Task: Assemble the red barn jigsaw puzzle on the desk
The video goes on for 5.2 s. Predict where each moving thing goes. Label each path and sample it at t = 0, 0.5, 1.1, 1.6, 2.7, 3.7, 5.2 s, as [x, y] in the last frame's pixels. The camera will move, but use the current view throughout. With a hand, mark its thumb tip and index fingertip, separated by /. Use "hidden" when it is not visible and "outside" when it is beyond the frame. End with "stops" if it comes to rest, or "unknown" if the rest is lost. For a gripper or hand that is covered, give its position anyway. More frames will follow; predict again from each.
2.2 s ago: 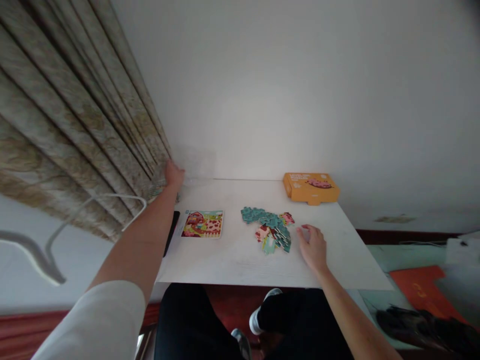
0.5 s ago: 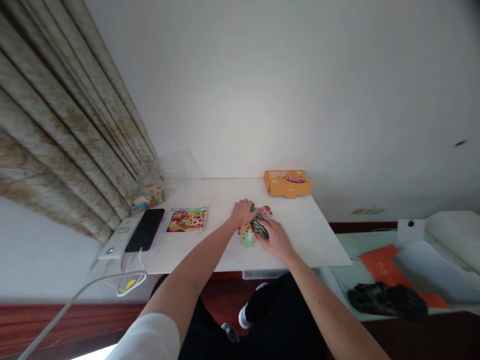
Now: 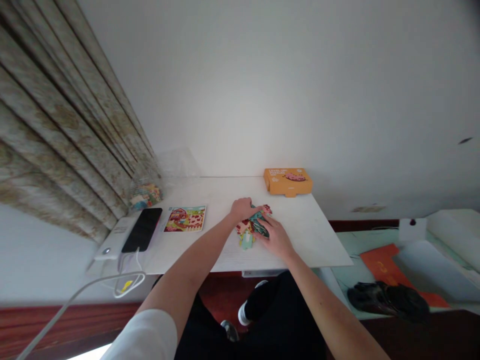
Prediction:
pile of jigsaw puzzle pieces: [254, 224] [252, 223] [252, 222] [249, 220] [249, 224] [244, 222] [241, 218]
left hand: [264, 207]/[251, 207] [255, 213]/[255, 210] [250, 217]/[251, 212] [246, 203]/[244, 201] [236, 209]/[238, 204] [222, 225]/[233, 217] [228, 230]/[234, 225]
right hand: [256, 231]/[256, 221] [260, 227]/[258, 224] [261, 227]/[259, 223] [260, 227]/[258, 223] [251, 205]/[251, 203] [249, 204]/[250, 199] [262, 243]/[263, 228]

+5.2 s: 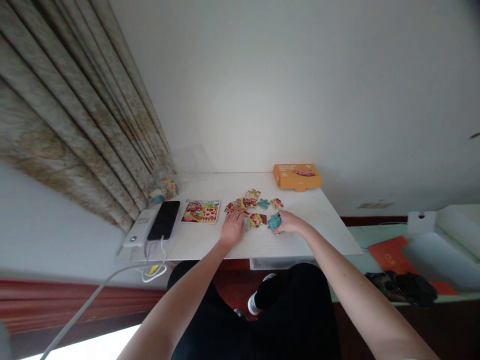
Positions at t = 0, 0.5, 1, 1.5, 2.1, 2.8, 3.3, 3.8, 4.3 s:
left hand: [242, 220]/[247, 217] [250, 217]/[255, 214] [265, 207]/[267, 204] [258, 196]/[265, 189] [250, 215]/[253, 212] [257, 225]/[256, 213] [254, 227]/[246, 207] [245, 197]/[244, 190] [262, 224]/[263, 213]
right hand: [274, 233]/[275, 219] [271, 235]/[274, 222] [279, 229]/[278, 221] [278, 241]/[277, 225] [278, 211]/[275, 205] [262, 202]/[264, 195] [243, 192]/[241, 192] [254, 218]/[256, 210] [247, 190]/[244, 191]

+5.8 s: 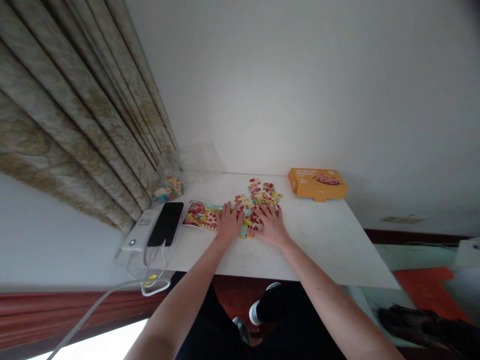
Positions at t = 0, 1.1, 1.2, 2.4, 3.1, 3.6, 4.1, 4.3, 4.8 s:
left hand: [242, 213]/[238, 203] [256, 224]/[251, 208] [262, 231]/[256, 214] [257, 205]/[256, 198] [254, 211]/[253, 203] [265, 212]/[266, 202] [253, 181]/[246, 174] [251, 186]/[248, 180] [259, 230]/[253, 211]
right hand: [250, 227]/[252, 209] [268, 207]/[274, 198] [267, 199]/[273, 192] [268, 188]/[266, 188] [272, 213]/[273, 204] [268, 214]/[271, 204] [270, 232]/[273, 221] [274, 219]/[272, 211] [263, 189]/[267, 182]

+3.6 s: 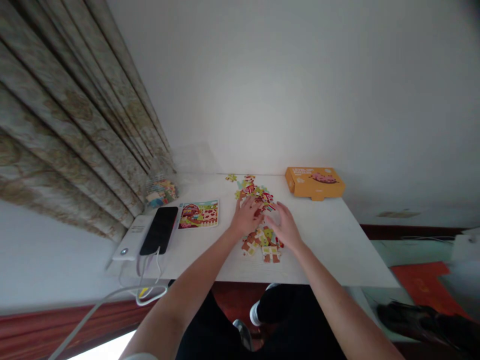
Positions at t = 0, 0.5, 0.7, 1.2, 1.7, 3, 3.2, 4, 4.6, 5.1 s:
pile of jigsaw puzzle pieces: [257, 214] [256, 209] [255, 209] [250, 202] [249, 200] [251, 193] [251, 192] stops
left hand: [262, 215]/[263, 204] [250, 182]/[242, 176] [248, 187]/[244, 182] [257, 233]/[250, 214] [246, 214]/[240, 203] [249, 190]/[251, 188] [256, 199]/[254, 196] [254, 200]/[261, 192] [258, 202]/[262, 193] [243, 220]/[239, 215]
right hand: [265, 216]/[269, 206] [268, 235]/[271, 223] [272, 221]/[270, 213] [260, 190]/[264, 183] [258, 186]/[260, 180] [271, 207]/[269, 199] [272, 207]/[273, 197] [268, 209]/[271, 199] [271, 208]/[275, 199] [266, 210]/[267, 201]

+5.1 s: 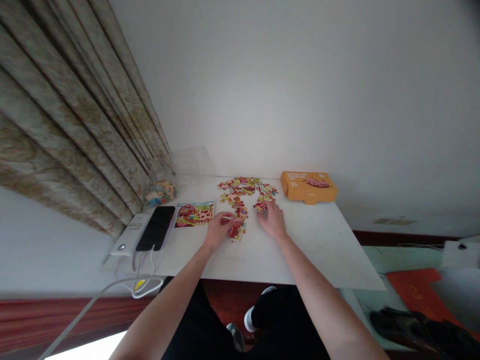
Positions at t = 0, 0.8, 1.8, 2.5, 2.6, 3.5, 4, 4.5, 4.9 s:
dark red puzzle piece: [235, 230] hidden [236, 242] [235, 242] [235, 242] [231, 247] stops
red and pink puzzle piece: [260, 207] [258, 234] [257, 234] [257, 234] [257, 234] [258, 231] [262, 229] [261, 234] [261, 235]
red and orange puzzle piece: hidden hidden hidden hidden hidden hidden [250, 190] [248, 208] [250, 211]
yellow-green puzzle piece: hidden [265, 202] [265, 197] [263, 197] [264, 204] [273, 212] stops
left hand: [236, 220]/[233, 215] [234, 240]/[242, 237] [242, 241]/[245, 225] [241, 239]/[244, 226] [241, 238]/[244, 225] [248, 202]/[247, 197] [247, 202]/[250, 193] [255, 207]/[251, 208] [260, 210]/[256, 210]
right hand: [260, 212]/[261, 203] [256, 240]/[257, 228] [260, 202]/[268, 198] [258, 197]/[260, 189] [259, 202]/[262, 195] [254, 230]/[261, 226] [257, 227]/[263, 226] [265, 223]/[266, 226] [266, 222]/[266, 227]

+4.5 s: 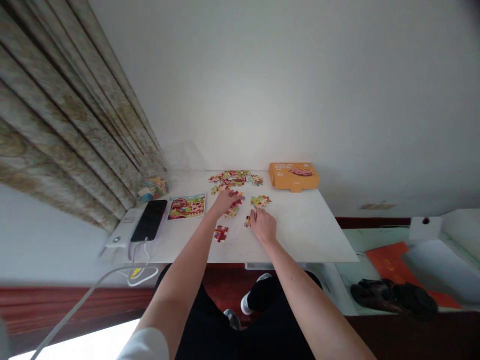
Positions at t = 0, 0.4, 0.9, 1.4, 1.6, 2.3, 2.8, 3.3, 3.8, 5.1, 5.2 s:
red and orange puzzle piece: [237, 198] [239, 201] [228, 199] [219, 215] [220, 216] [221, 215] [224, 213] stops
yellow-green puzzle piece: [261, 201] [261, 201] [261, 201] [259, 199] [258, 190] [256, 188] hidden hidden hidden hidden hidden
left hand: [244, 197]/[241, 198] [248, 200]/[245, 200] [232, 198]/[232, 200] [223, 213]/[221, 215] [225, 215]/[221, 219] [224, 214]/[223, 217] [222, 214]/[222, 220] [217, 218]/[221, 210] [219, 223]/[230, 217] [212, 221]/[218, 218] [213, 222]/[219, 218]
right hand: [253, 211]/[255, 215] [254, 210]/[255, 215] [256, 211]/[257, 212] [257, 206]/[264, 203] [256, 196]/[261, 195] [267, 204]/[263, 205] [265, 212]/[263, 212] [263, 215]/[262, 213] [251, 226]/[249, 217] [222, 242]/[220, 229] [225, 241]/[223, 227]

